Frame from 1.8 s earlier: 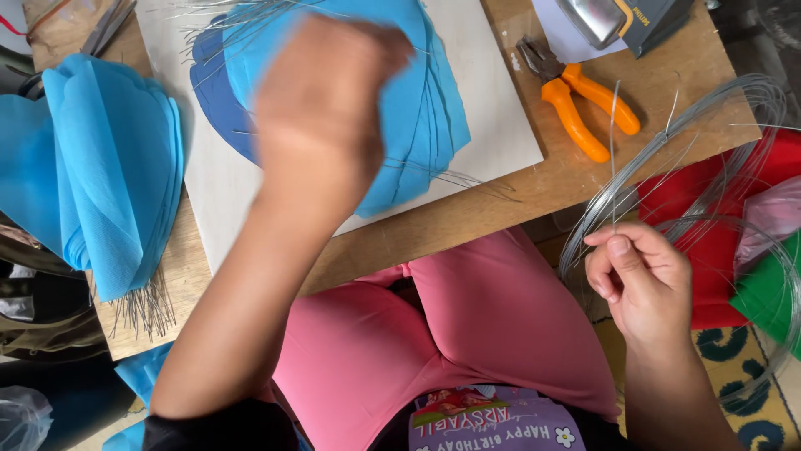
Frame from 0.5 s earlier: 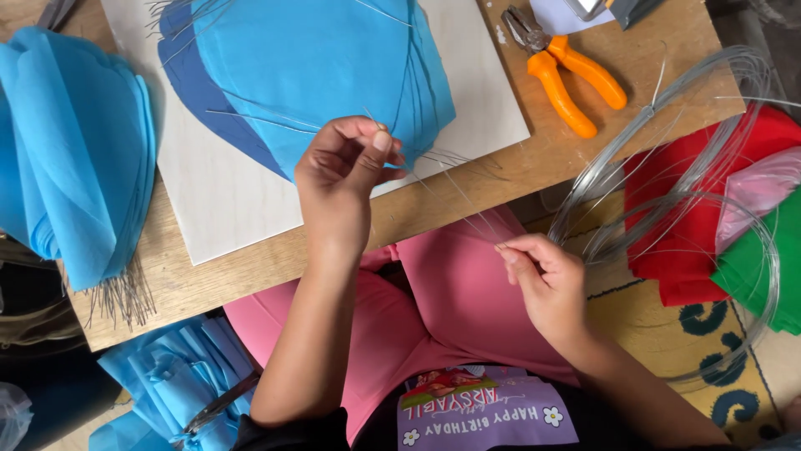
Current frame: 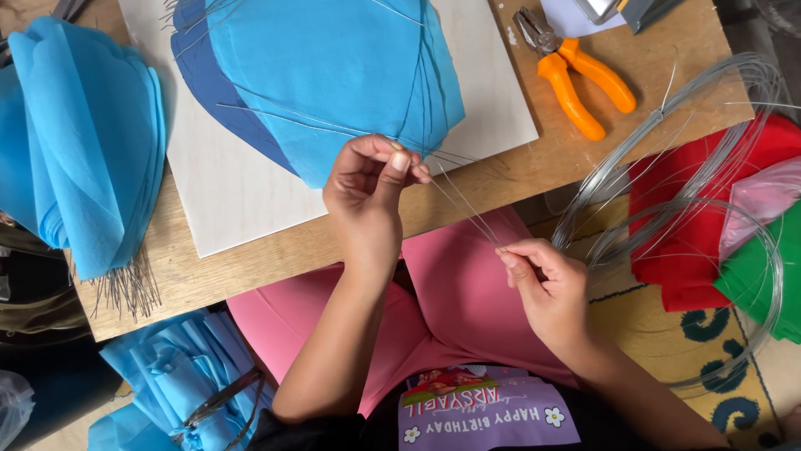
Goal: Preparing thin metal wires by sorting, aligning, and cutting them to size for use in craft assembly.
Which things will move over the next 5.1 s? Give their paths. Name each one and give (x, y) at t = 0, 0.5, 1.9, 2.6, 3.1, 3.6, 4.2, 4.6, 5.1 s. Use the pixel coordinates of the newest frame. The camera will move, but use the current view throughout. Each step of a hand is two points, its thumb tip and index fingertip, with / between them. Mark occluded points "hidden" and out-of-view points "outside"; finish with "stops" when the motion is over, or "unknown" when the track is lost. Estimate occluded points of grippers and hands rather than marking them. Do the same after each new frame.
pair of thin wire strands: (451, 200) (468, 200) (460, 189) (458, 189) (457, 190) (457, 191) (460, 192) (460, 192) (449, 186)
left hand: (402, 151)/(399, 150) (443, 168)/(438, 162) (449, 174)/(447, 164) (444, 171)/(450, 156) (444, 171)/(452, 158) (440, 169)/(449, 163) (448, 171)/(454, 164) (452, 178)/(459, 176) (438, 175)/(445, 172)
right hand: (504, 254)/(499, 253) (501, 241)/(494, 243) (486, 206)/(467, 190) (484, 205)/(464, 194) (486, 205)/(468, 202) (485, 205)/(467, 204) (486, 204)/(470, 208) (475, 202)/(465, 199) (472, 197)/(462, 188)

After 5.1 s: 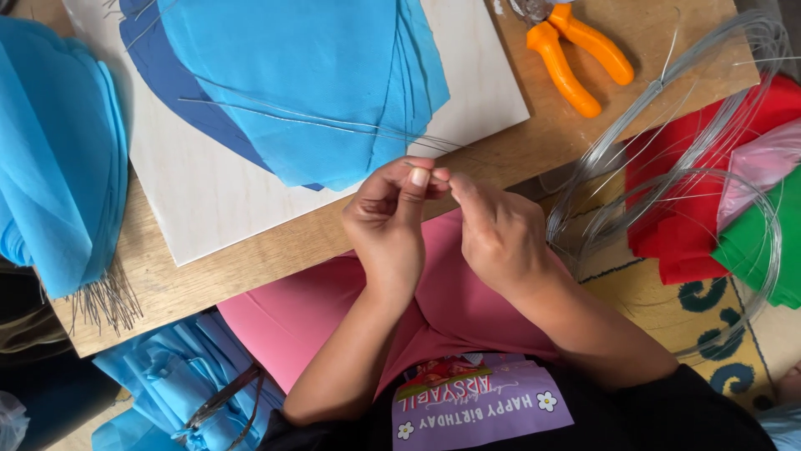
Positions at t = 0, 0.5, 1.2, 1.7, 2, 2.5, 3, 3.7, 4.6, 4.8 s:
pair of thin wire strands: (436, 178) (439, 185) (415, 178) (378, 162) (374, 152) (360, 148) (348, 149) (319, 188) (310, 185) (313, 194)
left hand: (422, 167)/(430, 163) (424, 174)/(424, 178) (460, 190)/(451, 200) (454, 186)/(448, 198) (457, 188)/(453, 199) (463, 190)/(460, 197) (471, 191)/(470, 200) (464, 200)/(461, 201) (460, 210)/(453, 206) (451, 204)/(447, 203)
right hand: (461, 189)/(450, 179) (481, 195)/(464, 194) (481, 201)/(472, 208) (491, 202)/(481, 212) (496, 207)/(481, 218) (501, 213)/(488, 226) (514, 214)/(500, 225) (508, 213)/(494, 224) (494, 226)/(488, 222) (503, 225)/(494, 211)

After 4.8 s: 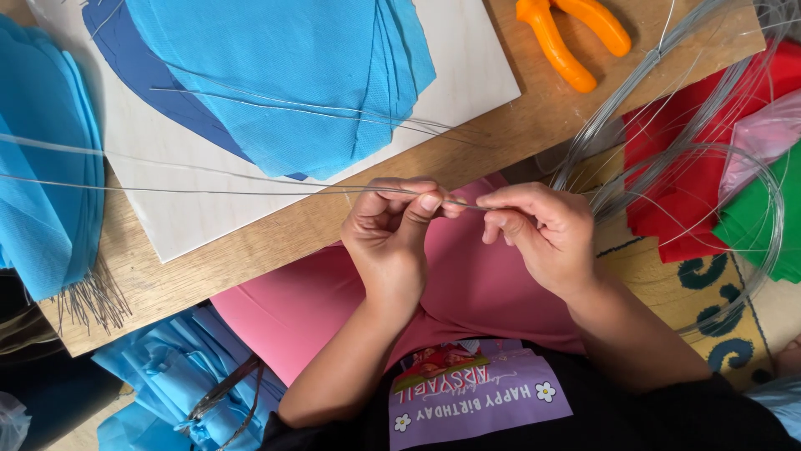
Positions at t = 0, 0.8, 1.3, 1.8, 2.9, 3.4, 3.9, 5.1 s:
orange-handled pliers: (551, 13) (551, 13) (551, 13) (551, 13) (554, 260) (519, 245) (503, 240) (485, 237)
pair of thin wire strands: (288, 187) (296, 188) (298, 202) (282, 216) (378, 283) (391, 299) (389, 291) (420, 302)
left hand: (435, 192)/(430, 190) (454, 195)/(444, 192) (469, 198)/(463, 204) (453, 199)/(447, 204) (433, 230)/(444, 234) (433, 233)/(443, 235) (434, 225)/(435, 226) (453, 248)/(451, 251)
right hand: (489, 212)/(480, 197) (499, 198)/(500, 201) (483, 202)/(487, 198) (538, 111)/(546, 86) (589, 289)/(581, 337) (559, 279)/(558, 327) (544, 277)/(549, 319) (532, 272)/(537, 304)

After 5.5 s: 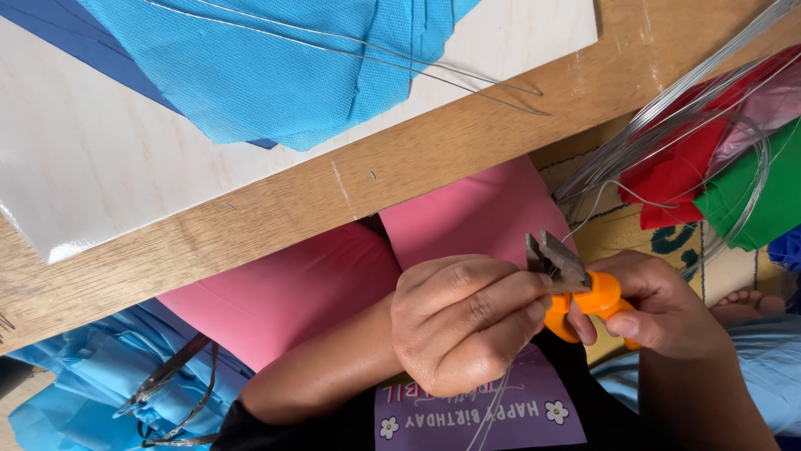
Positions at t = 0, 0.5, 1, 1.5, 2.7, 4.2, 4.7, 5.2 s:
orange-handled pliers: (583, 291) (583, 291) (572, 275) (507, 263) (575, 271) outside outside outside
pair of thin wire strands: hidden hidden hidden (506, 401) (174, 73) outside outside hidden
left hand: (537, 312)/(534, 310) (543, 324)/(533, 332) (532, 307)/(525, 302) (511, 286)/(504, 268) (419, 196)/(405, 151) unknown
right hand: (614, 319)/(597, 334) (591, 326)/(579, 332) (544, 336)/(535, 265) (474, 305)/(482, 300) (549, 294)/(563, 269) outside outside outside

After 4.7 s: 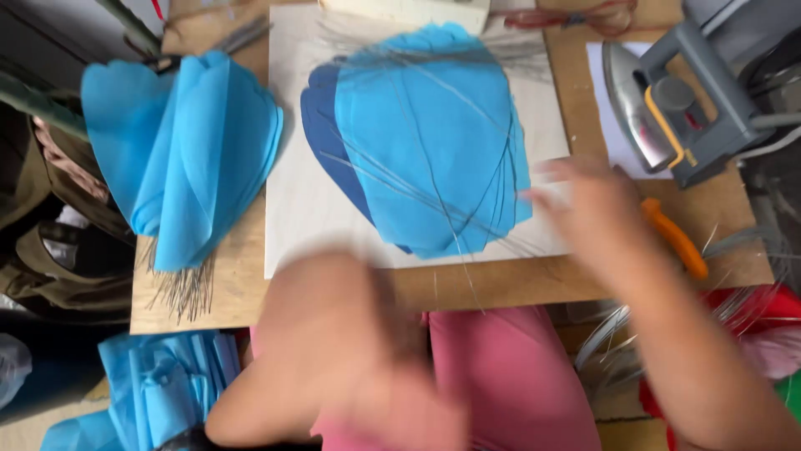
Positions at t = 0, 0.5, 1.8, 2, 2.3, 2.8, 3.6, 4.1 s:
bundle of cut thin wires: (432, 56) (432, 56) (523, 25) (551, 16) (486, 43) (522, 31) (414, 113) (421, 114)
left hand: (448, 332)/(377, 278) (400, 224)/(399, 204) (409, 218)/(403, 196) (413, 218)/(406, 196) (412, 221)/(408, 198) (408, 166)/(402, 139) (424, 112)/(434, 130) (430, 119)/(432, 136)
right hand: (518, 197)/(537, 172) (437, 183)/(445, 177) unknown

